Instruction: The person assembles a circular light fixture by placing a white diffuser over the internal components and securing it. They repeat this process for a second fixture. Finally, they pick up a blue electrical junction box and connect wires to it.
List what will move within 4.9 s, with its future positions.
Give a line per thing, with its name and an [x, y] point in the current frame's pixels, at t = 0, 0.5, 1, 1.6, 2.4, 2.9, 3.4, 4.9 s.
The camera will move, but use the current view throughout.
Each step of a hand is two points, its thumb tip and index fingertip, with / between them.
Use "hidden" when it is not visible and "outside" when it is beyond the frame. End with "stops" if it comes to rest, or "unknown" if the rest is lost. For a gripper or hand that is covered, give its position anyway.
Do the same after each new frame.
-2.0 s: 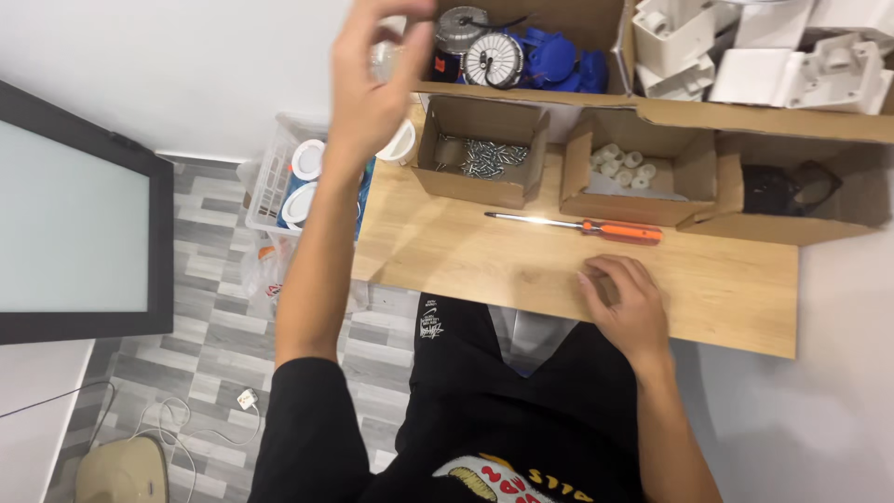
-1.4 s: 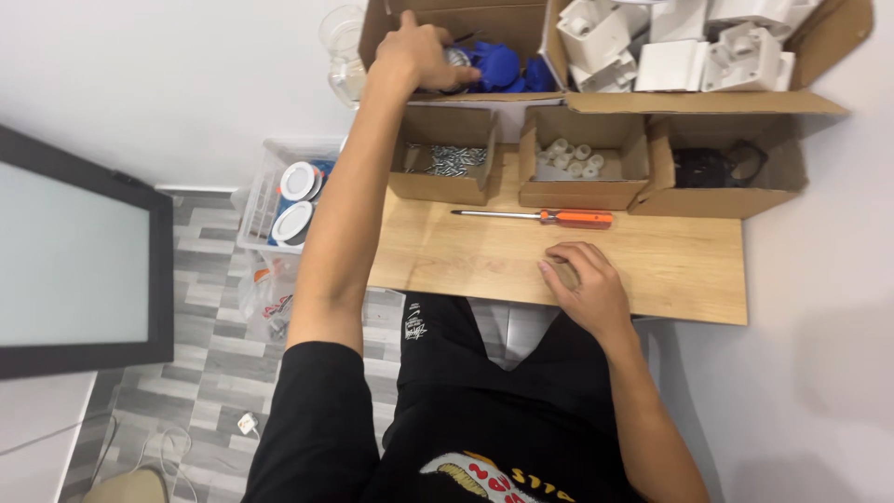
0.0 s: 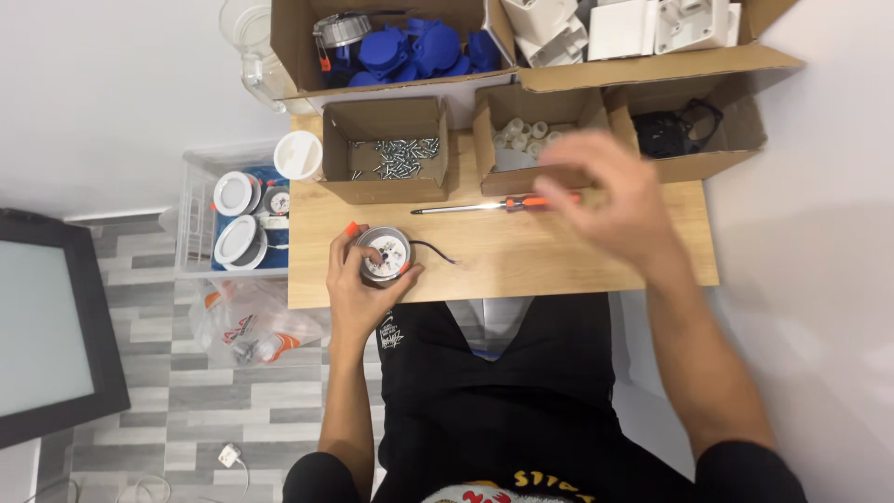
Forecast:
white plastic trim ring: hidden hidden hidden [527, 245] [510, 266] [510, 261] [511, 261] [502, 267]
left hand: [418, 269]/[376, 264] [411, 258]/[367, 250] [409, 258]/[363, 249] [438, 298]/[370, 268] [526, 310]/[493, 239] [527, 304]/[493, 238] [529, 303]/[494, 237] [522, 311]/[488, 244]

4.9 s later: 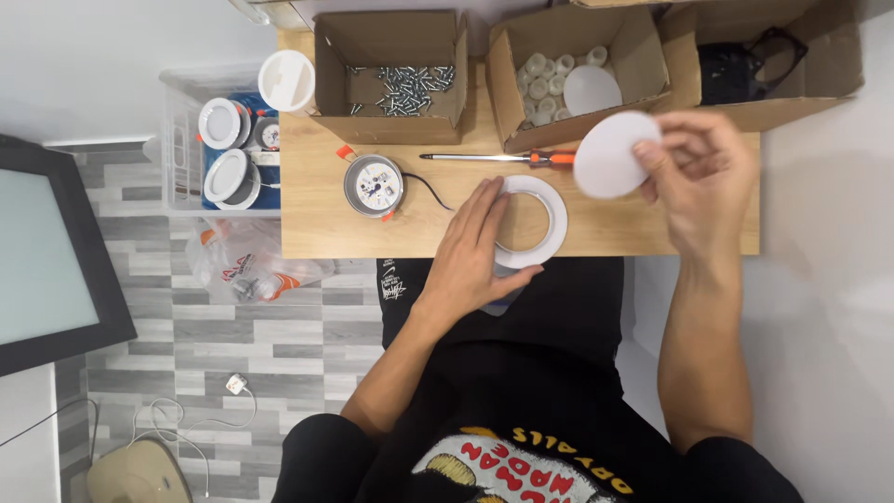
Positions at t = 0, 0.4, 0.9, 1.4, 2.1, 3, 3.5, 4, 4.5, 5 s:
round grey LED housing with orange clips: [374, 186] [374, 186] [374, 186] [374, 186] [374, 186] [374, 186] [374, 186] [374, 186] [362, 191] [526, 245]
white diffuser disc: [616, 154] [551, 216] [539, 225] [530, 222] [524, 219] [522, 221] [524, 219] [521, 220] [521, 220] hidden
left hand: [541, 270]/[509, 194] [551, 265]/[530, 201] [550, 257]/[538, 213] [541, 252]/[525, 220] [542, 251]/[545, 213] [542, 251]/[530, 218] [535, 257]/[518, 235] [400, 227]/[373, 192] [376, 222]/[370, 218] [477, 260]/[486, 245]
right hand: [637, 139]/[656, 124] [567, 206]/[580, 184] [556, 215]/[562, 194] [573, 199]/[574, 186] [574, 205]/[573, 192] [573, 206]/[574, 195] [571, 206]/[574, 195] [569, 205]/[573, 195] [570, 206]/[572, 197] [551, 282]/[556, 197]

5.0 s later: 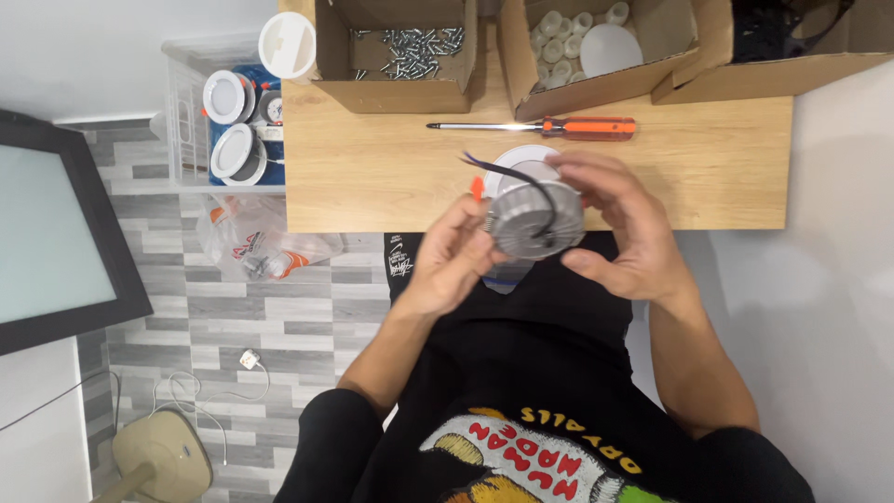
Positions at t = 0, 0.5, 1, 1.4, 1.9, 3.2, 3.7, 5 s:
round grey LED housing with orange clips: [534, 218] [542, 195] [542, 185] [539, 188] [535, 192] [531, 194] [532, 194] [542, 221]
white plastic trim ring: [528, 179] [528, 179] [528, 179] [531, 195] [529, 192] [527, 194] [531, 195] [581, 228]
left hand: [483, 234]/[493, 219] [513, 208]/[495, 155] [520, 204]/[512, 141] [521, 205]/[522, 154] [516, 208]/[515, 165] [512, 210]/[510, 169] [514, 212]/[501, 174] [552, 272]/[567, 179]
right hand: [559, 256]/[567, 166] [563, 203]/[561, 156] [560, 183]/[557, 138] [547, 195]/[549, 147] [547, 200]/[545, 160] [541, 205]/[540, 163] [540, 206]/[539, 164] [562, 306]/[605, 146]

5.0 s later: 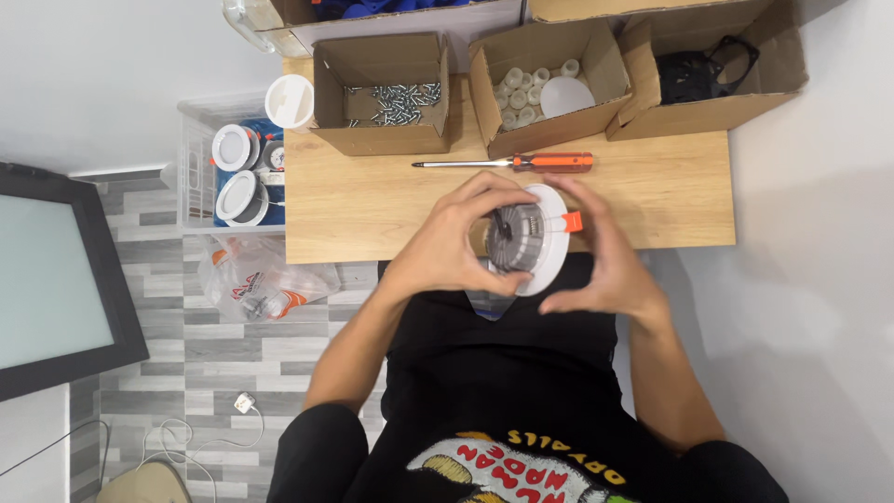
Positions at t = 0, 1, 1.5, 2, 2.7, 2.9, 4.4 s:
round grey LED housing with orange clips: [515, 238] [525, 255] [521, 255] [523, 255] [498, 254] hidden [241, 219]
white plastic trim ring: [546, 239] [550, 251] [542, 253] [543, 252] [517, 254] [488, 240] [244, 215]
white diffuser disc: hidden hidden hidden hidden hidden [490, 240] [244, 215]
left hand: [526, 282]/[534, 199] [535, 294]/[540, 216] [532, 300]/[532, 218] [534, 300]/[527, 216] [517, 302]/[504, 213] [454, 266]/[471, 203] [193, 221]/[219, 191]
right hand: [540, 315]/[568, 172] [530, 323]/[541, 184] [544, 322]/[539, 174] [530, 324]/[533, 182] [530, 335]/[526, 178] [547, 298]/[549, 160] [541, 225]/[533, 194]

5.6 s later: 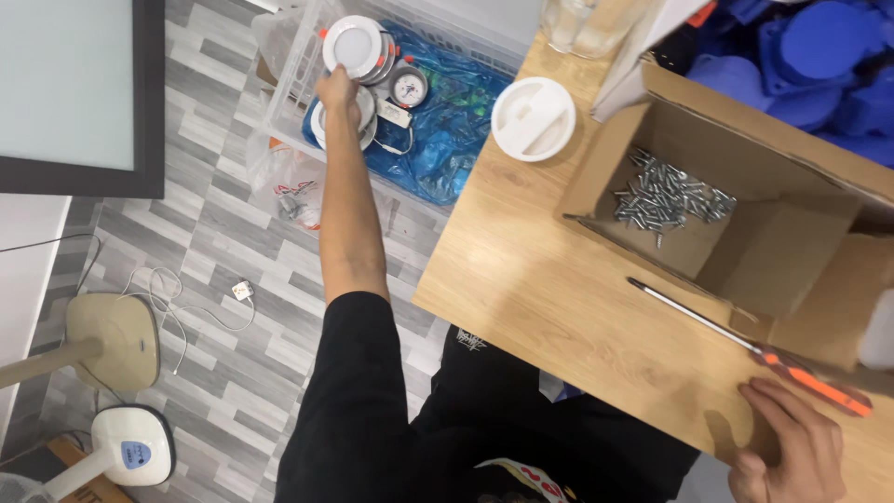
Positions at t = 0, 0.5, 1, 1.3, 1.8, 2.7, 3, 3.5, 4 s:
round grey LED housing with orange clips: hidden outside hidden hidden hidden [692, 359] [697, 367] [659, 347] [659, 330]
left hand: [339, 63]/[343, 59] outside outside outside unknown
right hand: [748, 453]/[750, 386] [723, 414]/[750, 377] [732, 404]/[762, 381] [732, 401]/[760, 381] [736, 401]/[764, 377] [726, 399]/[753, 377] [738, 398]/[757, 374] outside [838, 280]/[875, 235]

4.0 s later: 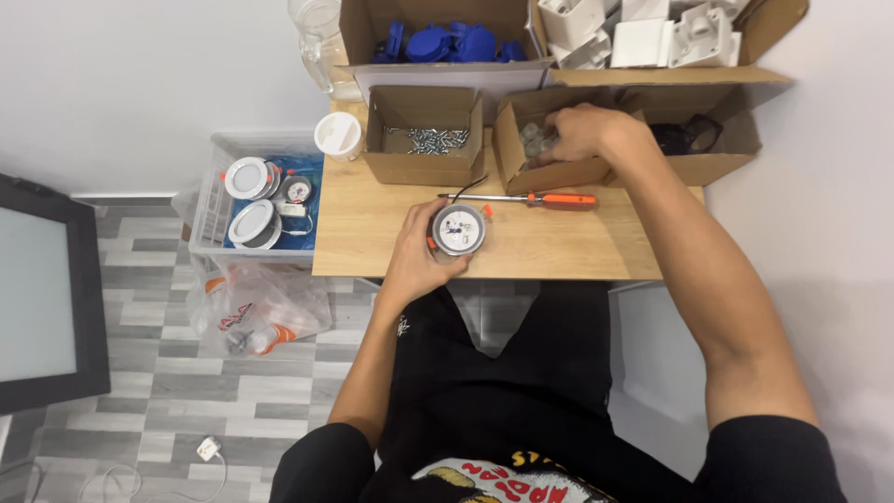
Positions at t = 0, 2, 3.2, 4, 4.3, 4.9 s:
round grey LED housing with orange clips: [458, 229] [444, 231] [439, 226] stops
white plastic trim ring: hidden [649, 80] [534, 237] [540, 236] stops
white diffuser disc: hidden [681, 105] [559, 246] [539, 236] stops
left hand: [467, 261]/[446, 201] [452, 257]/[431, 215] [536, 284]/[503, 225] [545, 268]/[537, 232] [542, 270]/[534, 237] [538, 260]/[534, 240]
right hand: [535, 160]/[546, 136] [737, 87]/[726, 107] [574, 233]/[573, 227] [579, 221]/[569, 212] [590, 213]/[579, 210] [590, 219]/[581, 216]

